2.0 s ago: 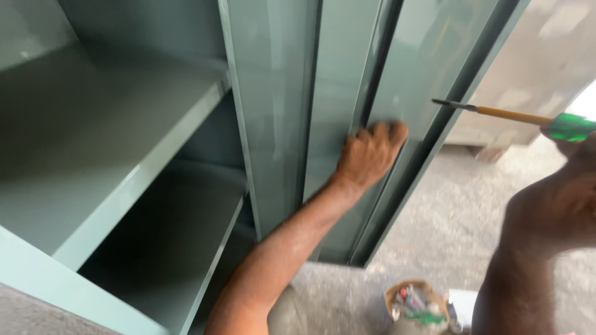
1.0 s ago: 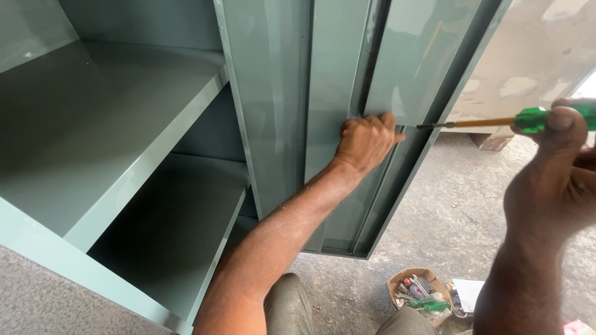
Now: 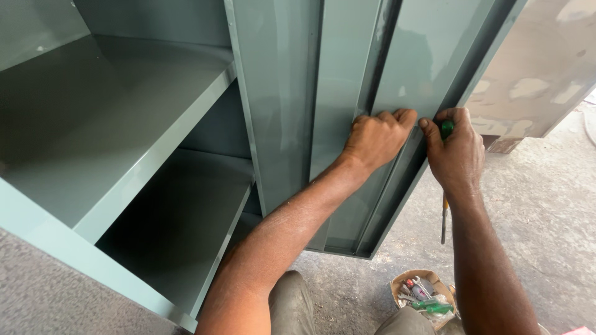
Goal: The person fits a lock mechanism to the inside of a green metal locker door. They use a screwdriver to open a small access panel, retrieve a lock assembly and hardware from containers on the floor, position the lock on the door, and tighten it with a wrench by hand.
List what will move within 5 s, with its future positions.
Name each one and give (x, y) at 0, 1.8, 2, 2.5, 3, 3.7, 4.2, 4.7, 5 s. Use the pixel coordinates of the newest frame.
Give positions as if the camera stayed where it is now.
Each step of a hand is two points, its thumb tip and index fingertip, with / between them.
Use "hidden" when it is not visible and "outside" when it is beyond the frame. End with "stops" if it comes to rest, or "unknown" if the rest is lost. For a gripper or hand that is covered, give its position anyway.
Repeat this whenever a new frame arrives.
green-handled screwdriver: (446, 181) (553, 55) (548, 50) (541, 48) (522, 29) outside (504, 38) (510, 25) outside
left hand: (397, 120)/(390, 120) (416, 82)/(424, 45) (449, 10)/outside outside (449, 3)/outside outside outside (484, 15)/outside outside
right hand: (422, 121)/(442, 122) (587, 98)/(589, 76) (566, 82)/(584, 64) (540, 83)/outside (510, 76)/(577, 41) (538, 42)/outside (483, 71)/(508, 58) (507, 81)/(517, 47) (519, 54)/outside

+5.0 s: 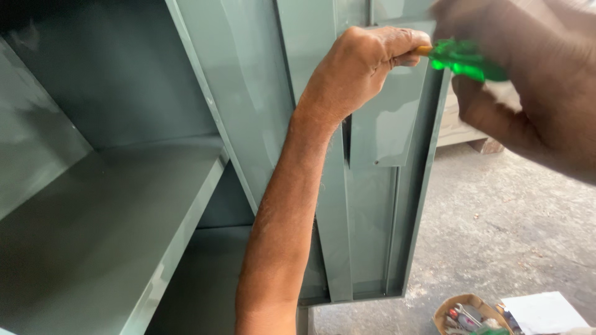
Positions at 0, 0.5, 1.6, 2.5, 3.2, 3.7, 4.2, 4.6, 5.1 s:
green-handled screwdriver: (445, 56) (451, 61) (450, 61) (415, 216) (340, 284) (285, 279) (227, 274) (222, 278) (222, 278)
green metal lock cover plate: (391, 100) (391, 100) (391, 100) (373, 104) (243, 269) (223, 282) (199, 298) stops
keys on a wire loop: hidden hidden hidden hidden hidden hidden (390, 85) (378, 66) (382, 77)
left hand: (411, 53)/(431, 35) (429, 53)/(419, 44) (401, 56)/(417, 32) (370, 41)/(358, 53) (214, 299)/(208, 300) (218, 288)/(203, 286) (321, 188)/(319, 179) (358, 51)/(369, 28) (344, 47)/(348, 7)
right hand: (453, 95)/(439, 51) (487, 100)/(467, 60) (462, 98)/(501, 71) (382, 155)/(397, 145) (276, 290)/(280, 271) (255, 296)/(229, 276) (263, 269)/(265, 257) (380, 72)/(388, 64) (358, 46)/(367, 44)

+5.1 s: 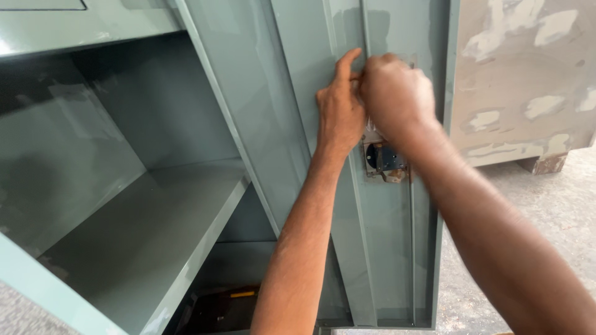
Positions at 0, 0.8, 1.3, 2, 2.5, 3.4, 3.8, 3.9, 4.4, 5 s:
keys on a wire loop: (391, 110) (399, 125) (395, 122) (382, 123) (371, 125) (332, 172) (183, 314) hidden hidden hidden
left hand: (355, 84)/(357, 50) (364, 90)/(375, 74) (359, 98)/(376, 75) (320, 92)/(318, 69) (360, 110)/(363, 94) (339, 169)/(327, 152) (203, 291)/(175, 309) unknown
right hand: (368, 82)/(377, 80) (390, 87)/(398, 88) (399, 86)/(405, 83) (382, 104)/(382, 100) (398, 80)/(407, 88) (326, 148)/(328, 146) outside/(338, 328) outside outside outside

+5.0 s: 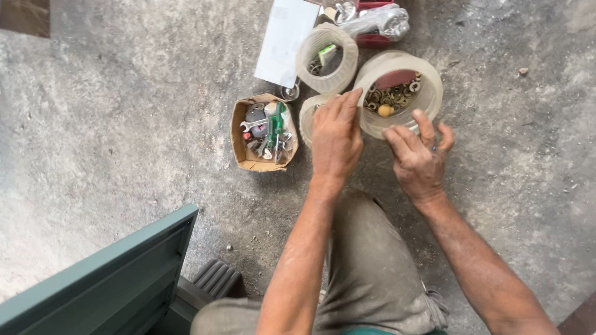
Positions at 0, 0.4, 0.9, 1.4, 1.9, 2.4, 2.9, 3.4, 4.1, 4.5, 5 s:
large clear plastic jar: (398, 93) (401, 101) (406, 103) (410, 109) (410, 86) (396, 70) stops
small plastic jar of nails: (310, 119) (310, 119) (310, 119) (310, 119) (310, 119) (310, 119) (310, 119) (310, 119) (310, 119) (310, 119) (332, 134)
brass washers: hidden hidden hidden hidden hidden (404, 87) (405, 91) (403, 85) (411, 57) (313, 91) hidden
left hand: (357, 112)/(356, 88) (376, 113)/(375, 94) (370, 124)/(373, 105) (388, 137)/(395, 115) (372, 89)/(383, 60) (396, 82)/(403, 69) (388, 88)/(401, 76) (395, 83)/(403, 71) (396, 59)/(400, 50) (313, 90)/(317, 82) (323, 111)/(324, 98)
right hand: (388, 138)/(386, 131) (418, 122)/(407, 112) (353, 108)/(349, 103) (365, 117)/(362, 109) (396, 95)/(393, 92) (417, 87)/(410, 83) (418, 90)/(413, 85) (409, 81)/(410, 78) (430, 52)/(435, 38) (405, 54)/(403, 44) (366, 107)/(358, 103)

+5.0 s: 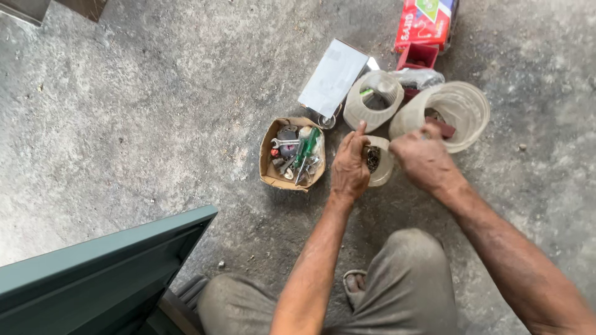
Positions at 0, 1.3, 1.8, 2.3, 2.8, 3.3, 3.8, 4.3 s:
ribbed plastic jar with green packet: (373, 100) (362, 120) (379, 119) (370, 117) (365, 120) (363, 120) (357, 107) (357, 107)
small plastic jar of nails: (376, 161) (360, 177) stops
brass washers: hidden hidden (368, 103) (374, 106) (379, 117) (379, 112) (326, 143) (247, 188)
small metal nut: hidden hidden hidden hidden hidden hidden (368, 109) (261, 186)
left hand: (363, 142)/(366, 131) (342, 152)/(345, 145) (370, 99)/(374, 98) (373, 105)/(376, 104) (376, 114)/(380, 112) (378, 109)/(380, 107) (319, 96)/(323, 90) (240, 197)/(239, 182)
right hand: (401, 146)/(394, 142) (354, 160)/(354, 152) (354, 143)/(354, 141) (355, 138)/(354, 131) (353, 125)/(354, 121) (358, 129)/(358, 126) (375, 113)/(366, 111) (273, 191)/(258, 178)

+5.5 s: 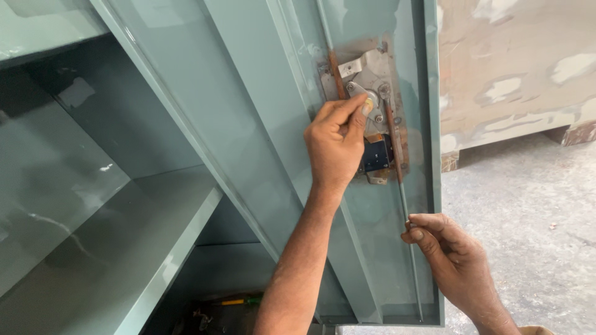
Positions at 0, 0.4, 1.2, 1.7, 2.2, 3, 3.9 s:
small metal nut: (409, 224) (390, 136) (370, 102) (366, 102) (375, 102) (378, 99) (373, 100)
left hand: (364, 110)/(363, 95) (370, 111)/(363, 93) (366, 114)/(365, 90) (368, 116)/(364, 91) (373, 117)/(366, 91) (369, 121)/(367, 95) (349, 65)/(348, 43)
right hand: (417, 236)/(411, 222) (394, 154)/(399, 134) (369, 111)/(374, 96) (366, 111)/(373, 94) (374, 112)/(381, 96) (370, 110)/(395, 105) (373, 117)/(394, 96)

